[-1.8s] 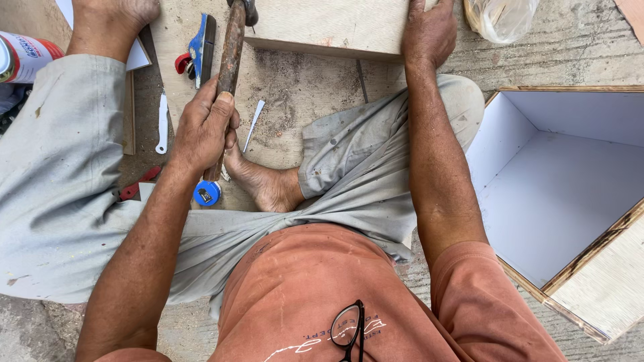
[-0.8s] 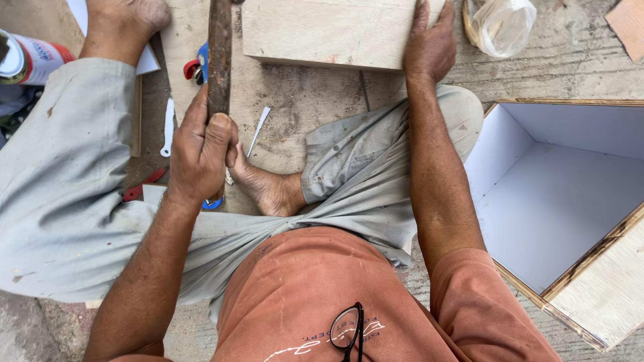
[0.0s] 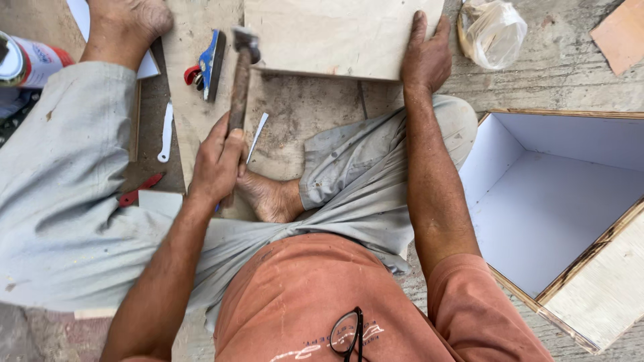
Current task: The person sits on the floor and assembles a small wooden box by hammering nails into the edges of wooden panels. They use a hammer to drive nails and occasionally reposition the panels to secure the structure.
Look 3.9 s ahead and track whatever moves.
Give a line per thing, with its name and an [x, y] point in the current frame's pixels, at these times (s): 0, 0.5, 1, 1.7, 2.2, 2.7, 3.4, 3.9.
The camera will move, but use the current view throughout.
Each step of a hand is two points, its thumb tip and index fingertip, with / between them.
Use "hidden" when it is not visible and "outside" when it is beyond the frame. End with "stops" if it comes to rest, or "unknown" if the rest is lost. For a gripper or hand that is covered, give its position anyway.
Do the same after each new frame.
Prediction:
wooden-handled hammer: [238, 109] [242, 108] [250, 115] [229, 148] [216, 149] [247, 143] [253, 179] [271, 175]
partly assembled plywood box: [332, 35] [333, 35] [336, 29] [338, 23] [341, 21] [345, 12] outside outside
left hand: [240, 130]/[242, 107] [244, 126]/[241, 104] [250, 138]/[252, 112] [215, 151]/[241, 145] [205, 148]/[231, 145] [245, 152]/[263, 160] [259, 177]/[263, 183] [284, 172]/[284, 181]
right hand: [420, 7]/[453, 7] [419, 9]/[451, 12] [422, 14]/[449, 13] [419, 12]/[448, 17] [424, 15]/[450, 21] [424, 12]/[446, 20] [489, 41]/[491, 40] [461, 20]/[472, 26]

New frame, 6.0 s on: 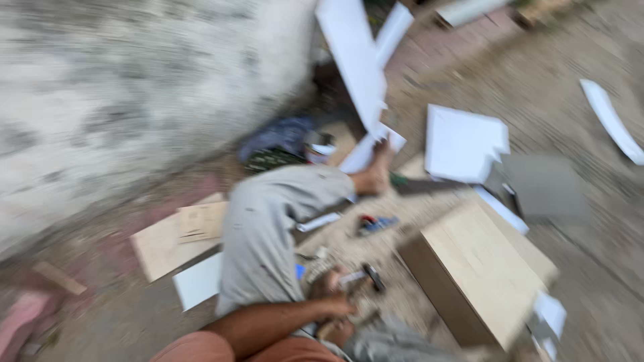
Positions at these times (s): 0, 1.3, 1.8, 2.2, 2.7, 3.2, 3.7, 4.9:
wooden-handled hammer: [347, 287] [358, 297] [371, 276] [370, 283] [367, 289] [356, 290] [347, 304] [348, 307]
small nail: hidden [418, 317] [415, 323] [417, 284] [415, 279] [436, 286] [432, 248] [420, 244]
left hand: [360, 301]/[352, 299] [361, 301]/[365, 310] [369, 267]/[377, 285] [368, 274]/[375, 294] [367, 282]/[371, 300] [360, 286]/[362, 301] [354, 310]/[350, 315] [354, 315]/[352, 314]
right hand: outside [423, 318]/[429, 312] [418, 320]/[421, 314] [426, 291]/[430, 287] [423, 278]/[420, 273] [438, 286]/[443, 278] [433, 248]/[434, 245] [421, 245]/[424, 241]

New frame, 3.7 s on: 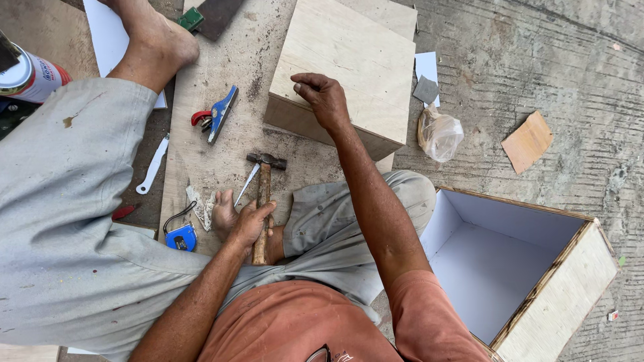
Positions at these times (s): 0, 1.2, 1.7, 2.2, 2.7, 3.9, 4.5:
wooden-handled hammer: [264, 203] [266, 208] [241, 121] [239, 125] [244, 110] [224, 135] [234, 160]
partly assembled plywood box: [344, 72] [344, 72] [344, 72] [344, 72] [344, 72] [344, 79] [355, 83]
small nail: [296, 84] [283, 88] [277, 86] [278, 88] [278, 88] [278, 94] hidden
left hand: [273, 203]/[274, 207] [275, 211]/[274, 208] [252, 156]/[240, 120] [248, 153]/[244, 118] [253, 131]/[256, 110] [230, 149]/[234, 131] [242, 186]/[233, 155]
right hand: [296, 86]/[295, 80] [283, 90]/[282, 83] [279, 91]/[278, 81] [279, 90]/[278, 83] [279, 93]/[276, 72] [308, 92]/[318, 68] [289, 140]/[304, 92]

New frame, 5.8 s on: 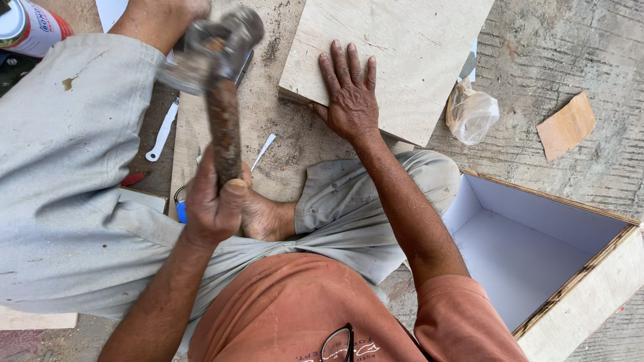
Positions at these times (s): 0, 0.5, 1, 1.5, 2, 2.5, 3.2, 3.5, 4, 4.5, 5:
wooden-handled hammer: [225, 131] [240, 150] [250, 154] [236, 176] [265, 142] [265, 146] [226, 166] [258, 128] [267, 129] [242, 126] [259, 144]
left hand: [243, 175]/[239, 139] [252, 177]/[245, 141] [257, 185]/[240, 147] [251, 188]/[244, 146] [266, 164]/[258, 135] [265, 160]/[264, 138] [254, 188]/[255, 163] [260, 154]/[252, 132] [266, 163]/[254, 135] [250, 164]/[233, 132] [259, 165]/[251, 144]

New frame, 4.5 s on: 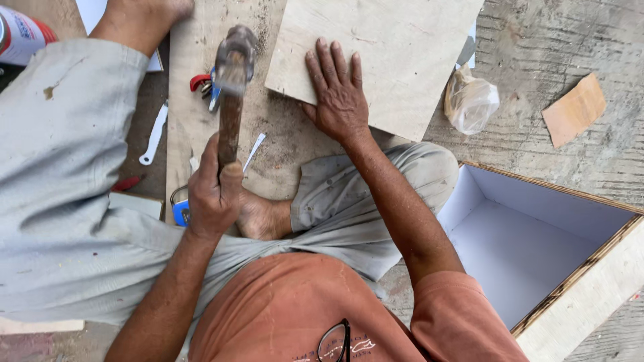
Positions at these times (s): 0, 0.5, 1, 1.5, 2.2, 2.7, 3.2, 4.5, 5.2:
wooden-handled hammer: [229, 126] [250, 144] [249, 177] [247, 174] [247, 173] [252, 174] [261, 178] hidden hidden
partly assembled plywood box: [370, 50] [371, 44] [359, 37] [352, 38] [321, 38] [327, 49] [395, 73] [401, 77] [390, 69]
narrow white-faced plywood panel: [93, 15] [93, 15] [93, 15] [93, 15] [93, 15] [93, 15] [93, 15] outside outside
left hand: [238, 164]/[221, 132] [252, 164]/[244, 143] [262, 180]/[263, 182] [260, 185]/[242, 166] [256, 183]/[240, 166] [265, 180]/[244, 161] [277, 185]/[252, 162] [167, 32]/[109, 6] [97, 27]/outside
right hand: [298, 103]/[310, 53] [298, 103]/[310, 54] [310, 79]/[321, 36] [439, 83]/[437, 79] [391, 72]/[359, 78] [353, 98]/[339, 91] [370, 99]/[362, 83] [453, 128]/[474, 115] [447, 116]/[471, 105]

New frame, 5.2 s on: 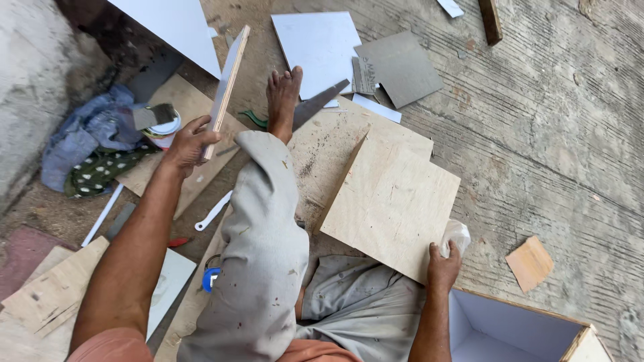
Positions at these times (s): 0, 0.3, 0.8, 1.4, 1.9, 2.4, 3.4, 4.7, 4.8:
partly assembled plywood box: [389, 204] [388, 201] [388, 201] [388, 201] [388, 201] [388, 201] [388, 201] [366, 169] [365, 169]
narrow white-faced plywood panel: [225, 93] [234, 74] [321, 191] [313, 220] [313, 232] [323, 274] [332, 292] [299, 236] [308, 231]
left hand: [220, 137]/[211, 115] [164, 146]/[198, 111] [244, 263]/[269, 202] [243, 278]/[270, 228] [249, 280]/[276, 237] [251, 303]/[285, 262] [265, 308]/[284, 287] [274, 252]/[277, 239] [290, 241]/[291, 232]
right hand: [433, 244]/[451, 239] [397, 207]/[410, 194] [396, 201]/[424, 177] [393, 231]/[409, 217] [381, 254]/[383, 243] [399, 285]/[403, 261] [399, 292]/[398, 285] [368, 203]/[361, 200] [365, 203]/[357, 200]

